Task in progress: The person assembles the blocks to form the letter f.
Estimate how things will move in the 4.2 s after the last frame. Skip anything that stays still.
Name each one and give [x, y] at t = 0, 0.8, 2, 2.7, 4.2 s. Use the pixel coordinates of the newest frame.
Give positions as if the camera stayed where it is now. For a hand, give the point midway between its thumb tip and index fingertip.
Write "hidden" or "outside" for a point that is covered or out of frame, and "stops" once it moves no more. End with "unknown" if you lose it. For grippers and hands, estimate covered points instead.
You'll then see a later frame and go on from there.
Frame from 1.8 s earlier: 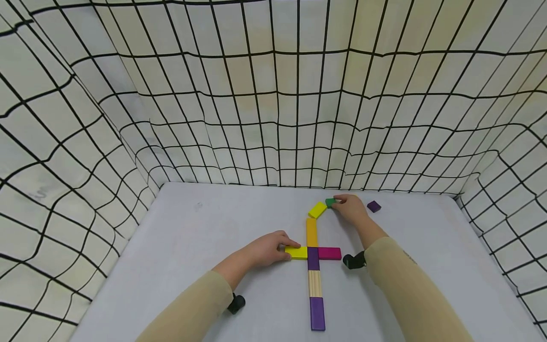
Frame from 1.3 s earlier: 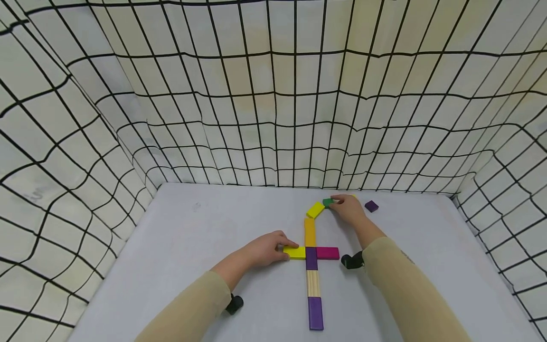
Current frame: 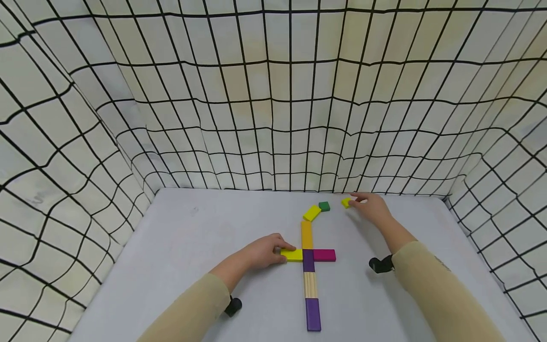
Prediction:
small yellow block: [347, 202] [346, 202] [338, 206] stops
right hand: [339, 198] [335, 202] [330, 206] [328, 205] [328, 200]

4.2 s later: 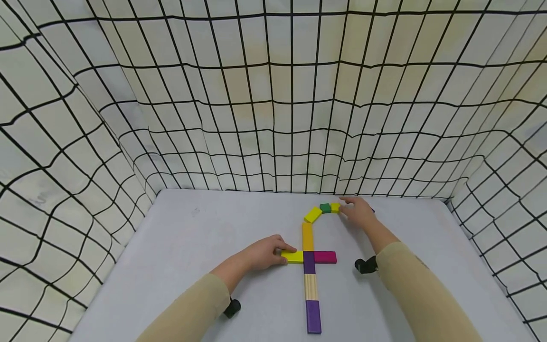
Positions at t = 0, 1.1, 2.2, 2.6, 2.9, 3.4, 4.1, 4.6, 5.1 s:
small dark purple block: [373, 211] [373, 211] [366, 210] [359, 212] [353, 212] [348, 211] stops
right hand: [329, 202] [358, 202] [356, 209] [349, 211] [343, 211] [338, 210] stops

